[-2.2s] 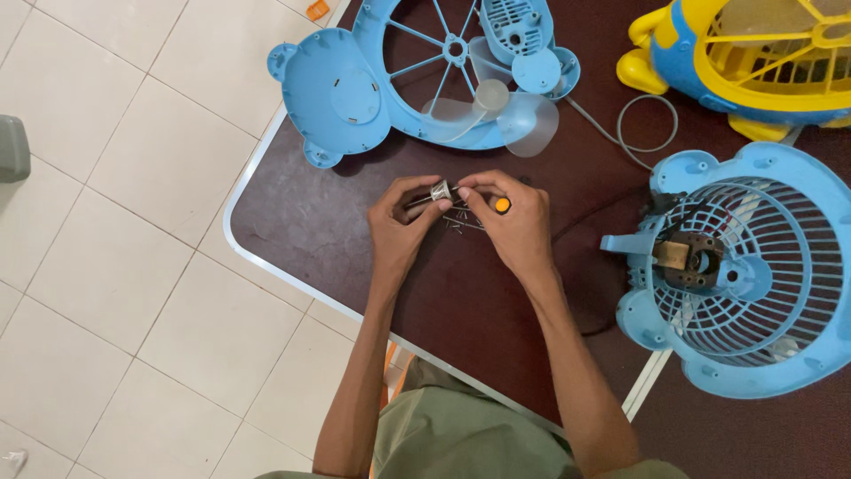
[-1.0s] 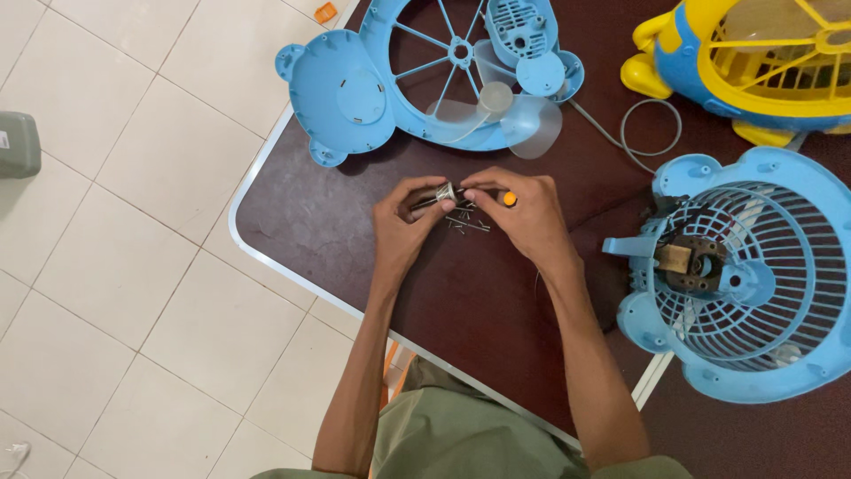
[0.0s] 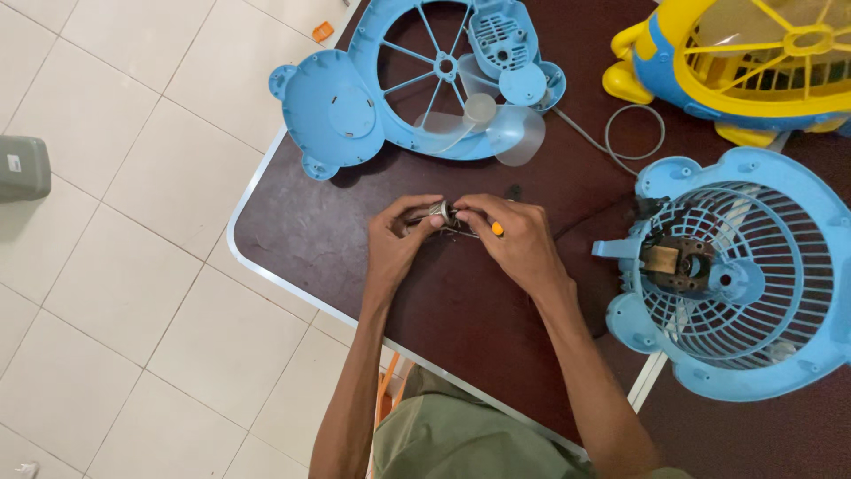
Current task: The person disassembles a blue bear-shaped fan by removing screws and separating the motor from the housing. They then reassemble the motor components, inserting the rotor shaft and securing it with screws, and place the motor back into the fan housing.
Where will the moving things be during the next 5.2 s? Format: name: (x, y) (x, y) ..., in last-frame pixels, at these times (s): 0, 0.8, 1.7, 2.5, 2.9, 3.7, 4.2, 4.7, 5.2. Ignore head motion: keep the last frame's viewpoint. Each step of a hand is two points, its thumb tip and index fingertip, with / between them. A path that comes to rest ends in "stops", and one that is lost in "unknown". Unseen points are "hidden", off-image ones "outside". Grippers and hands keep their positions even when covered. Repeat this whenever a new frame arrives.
metal motor rotor with shaft: (437, 210) (548, 217) (707, 275) (724, 289) (726, 292) (719, 297) (725, 290) (720, 292) (709, 295)
orange-capped screwdriver: (497, 228) (626, 265) (757, 341) (772, 360) (784, 361) (760, 350) (770, 356) (760, 353) (750, 337)
left hand: (444, 216)/(440, 192) (546, 231)/(548, 197) (700, 292)/(725, 255) (721, 306)/(741, 272) (717, 307)/(735, 271) (716, 317)/(737, 284) (726, 306)/(746, 272) (721, 314)/(744, 280) (719, 317)/(748, 281)
right hand: (460, 214)/(462, 200) (571, 233)/(581, 213) (716, 288)/(742, 282) (733, 311)/(758, 300) (734, 314)/(765, 301) (725, 313)/(729, 305) (730, 308)/(752, 297) (723, 309)/(744, 299) (709, 304)/(708, 293)

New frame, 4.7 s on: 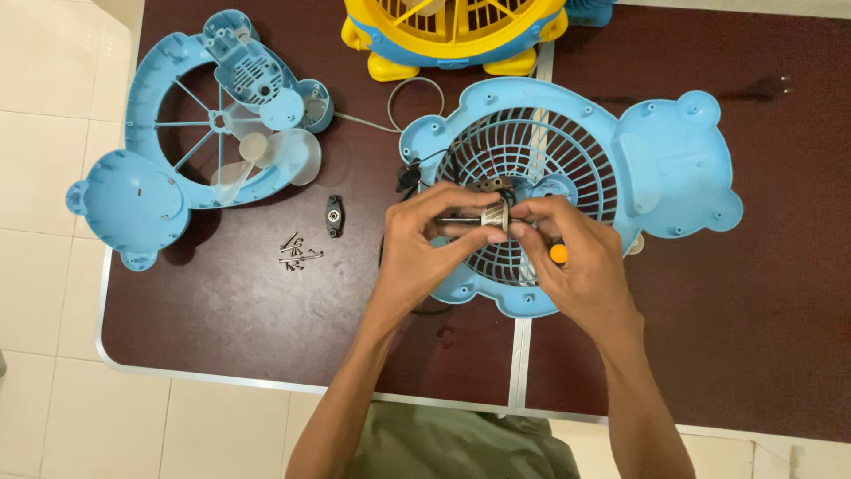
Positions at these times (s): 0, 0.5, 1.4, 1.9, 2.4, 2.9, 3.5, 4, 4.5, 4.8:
metal motor rotor with shaft: (495, 217) (495, 222) (477, 210) (476, 210) (456, 212) (447, 211) (466, 196) (469, 203) (484, 217) (485, 223)
orange-capped screwdriver: (558, 253) (558, 239) (534, 246) (529, 250) (535, 237) (505, 235) (515, 230) (519, 229) (529, 239) (531, 245)
left hand: (497, 236)/(496, 199) (500, 239)/(496, 199) (482, 225)/(479, 191) (480, 221)/(478, 190) (456, 216)/(459, 190) (448, 222)/(445, 193) (454, 204)/(452, 175) (449, 214)/(454, 196) (468, 230)/(463, 206) (470, 235)/(461, 210)
right hand: (515, 228)/(522, 212) (512, 228)/(510, 218) (496, 228)/(498, 200) (494, 218)/(500, 206) (474, 224)/(478, 202) (462, 222)/(462, 208) (459, 221)/(468, 173) (467, 230)/(467, 184) (478, 241)/(478, 194) (480, 250)/(481, 203)

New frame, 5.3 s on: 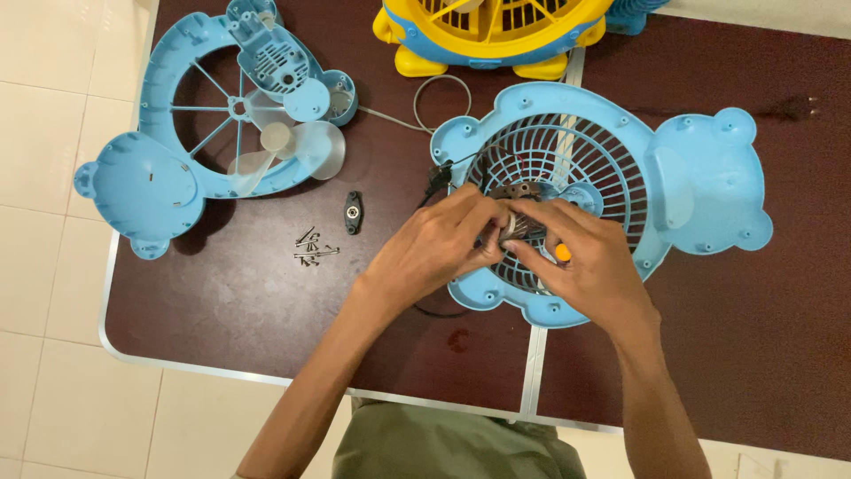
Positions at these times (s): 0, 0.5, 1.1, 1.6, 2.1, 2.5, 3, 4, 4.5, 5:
orange-capped screwdriver: (562, 251) (566, 250) (557, 254) (569, 250) (559, 267) (554, 267) (555, 264) (558, 258) (557, 266) (568, 259)
right hand: (507, 252)/(512, 202) (509, 251)/(515, 200) (507, 247)/(509, 204) (519, 242)/(523, 200) (517, 252)/(514, 211) (509, 256)/(506, 215) (509, 253)/(507, 209) (508, 249)/(511, 204) (516, 249)/(513, 217) (524, 245)/(524, 213)

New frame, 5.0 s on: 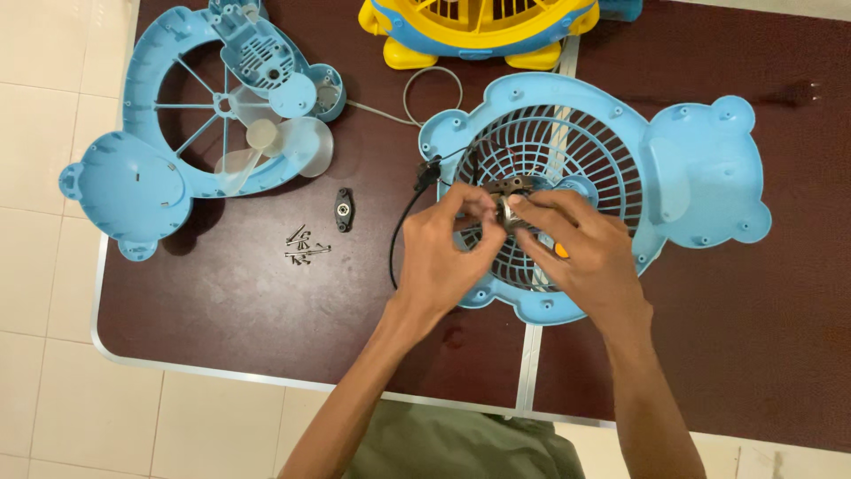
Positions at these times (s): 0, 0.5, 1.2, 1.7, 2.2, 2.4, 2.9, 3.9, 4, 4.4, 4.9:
metal motor rotor with shaft: (513, 212) (513, 212) (511, 214) (504, 222) (501, 220) (498, 220) (498, 218) (485, 217) (477, 222) (433, 224) (411, 224)
orange-capped screwdriver: (561, 249) (563, 243) (562, 238) (555, 241) (550, 246) (548, 249) (549, 247) (537, 245) (532, 248) (482, 251) (463, 246)
left hand: (496, 216)/(488, 203) (490, 229)/(492, 205) (485, 228)/(488, 205) (487, 235)/(484, 215) (481, 223)/(478, 205) (481, 222)/(475, 208) (476, 225)/(471, 206) (463, 233)/(461, 211) (454, 231)/(454, 212) (416, 218)/(412, 218) (392, 233)/(390, 212)
right hand: (517, 235)/(515, 203) (507, 237)/(512, 199) (502, 242)/(509, 193) (499, 253)/(499, 201) (494, 250)/(495, 199) (491, 251)/(491, 198) (492, 246)/(494, 195) (480, 249)/(479, 195) (473, 253)/(472, 199) (430, 253)/(424, 203) (408, 252)/(398, 201)

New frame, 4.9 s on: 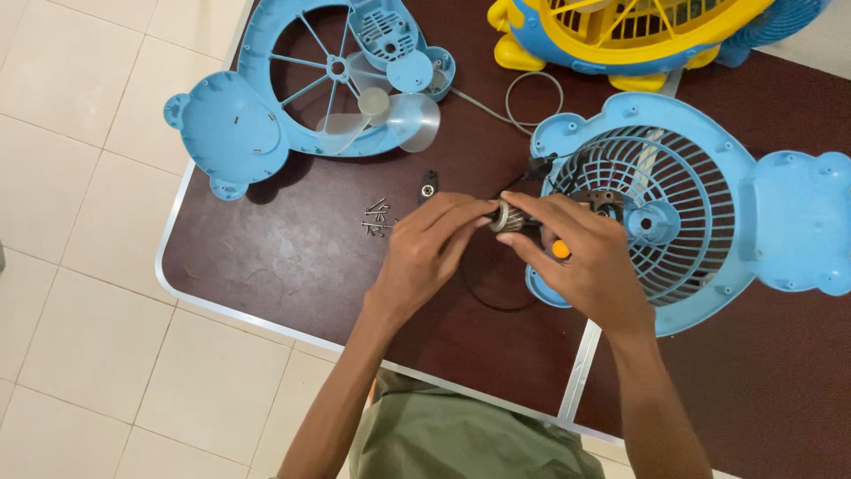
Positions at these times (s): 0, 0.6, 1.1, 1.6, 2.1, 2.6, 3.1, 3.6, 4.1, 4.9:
metal motor rotor with shaft: (508, 217) (525, 222) (540, 227) (550, 221) (535, 229) (530, 225) (490, 226) (436, 229) (410, 220) (405, 220)
orange-capped screwdriver: (560, 249) (576, 257) (594, 263) (598, 260) (585, 265) (577, 265) (537, 262) (478, 248) (434, 238) (463, 235)
left hand: (481, 222)/(490, 201) (505, 203)/(497, 220) (526, 218)/(513, 220) (530, 213)/(525, 208) (516, 204)/(509, 225) (502, 192)/(493, 220) (438, 210)/(425, 215) (427, 234)/(407, 228) (398, 230)/(385, 212) (405, 232)/(405, 204)
right hand: (499, 243)/(506, 191) (518, 250)/(526, 199) (532, 254)/(545, 204) (539, 248)/(552, 200) (527, 256)/(540, 207) (525, 249)/(536, 204) (488, 252)/(493, 206) (440, 250)/(439, 214) (413, 236)/(413, 204) (418, 227)/(416, 209)

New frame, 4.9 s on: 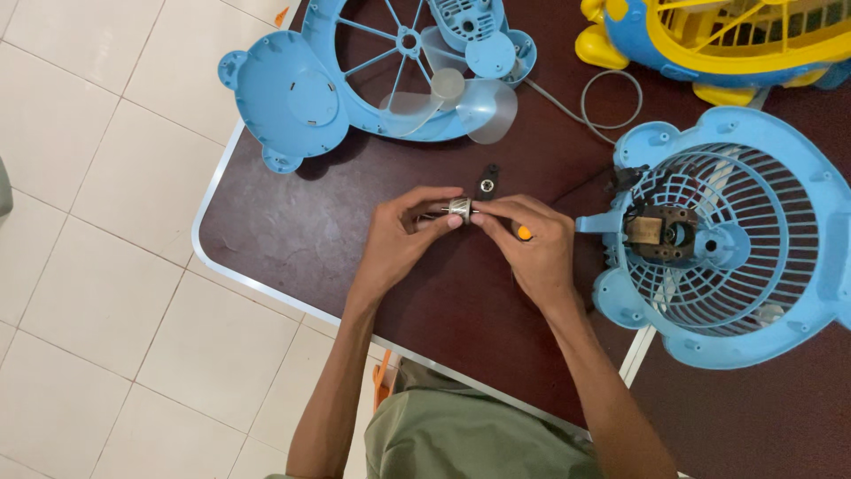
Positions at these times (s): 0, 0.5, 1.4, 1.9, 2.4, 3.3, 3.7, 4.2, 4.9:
metal motor rotor with shaft: (460, 209) (451, 204) (441, 196) (462, 210) (464, 212) (417, 189) (423, 193) (439, 194) (438, 192)
orange-capped screwdriver: (524, 233) (513, 227) (523, 221) (516, 230) (518, 232) (495, 237) (504, 240) (550, 228) (554, 218)
left hand: (457, 221)/(459, 192) (451, 214)/(451, 185) (459, 211)/(446, 177) (478, 225)/(468, 185) (476, 229)/(471, 187) (438, 196)/(427, 171) (433, 201)/(419, 174) (447, 208)/(435, 176) (446, 204)/(437, 176)
right hand: (476, 218)/(476, 199) (481, 209)/(488, 202) (486, 200)/(492, 188) (480, 212)/(482, 197) (480, 215)/(481, 199) (466, 237)/(462, 217) (464, 232)/(466, 214) (493, 209)/(501, 193) (495, 202)/(500, 182)

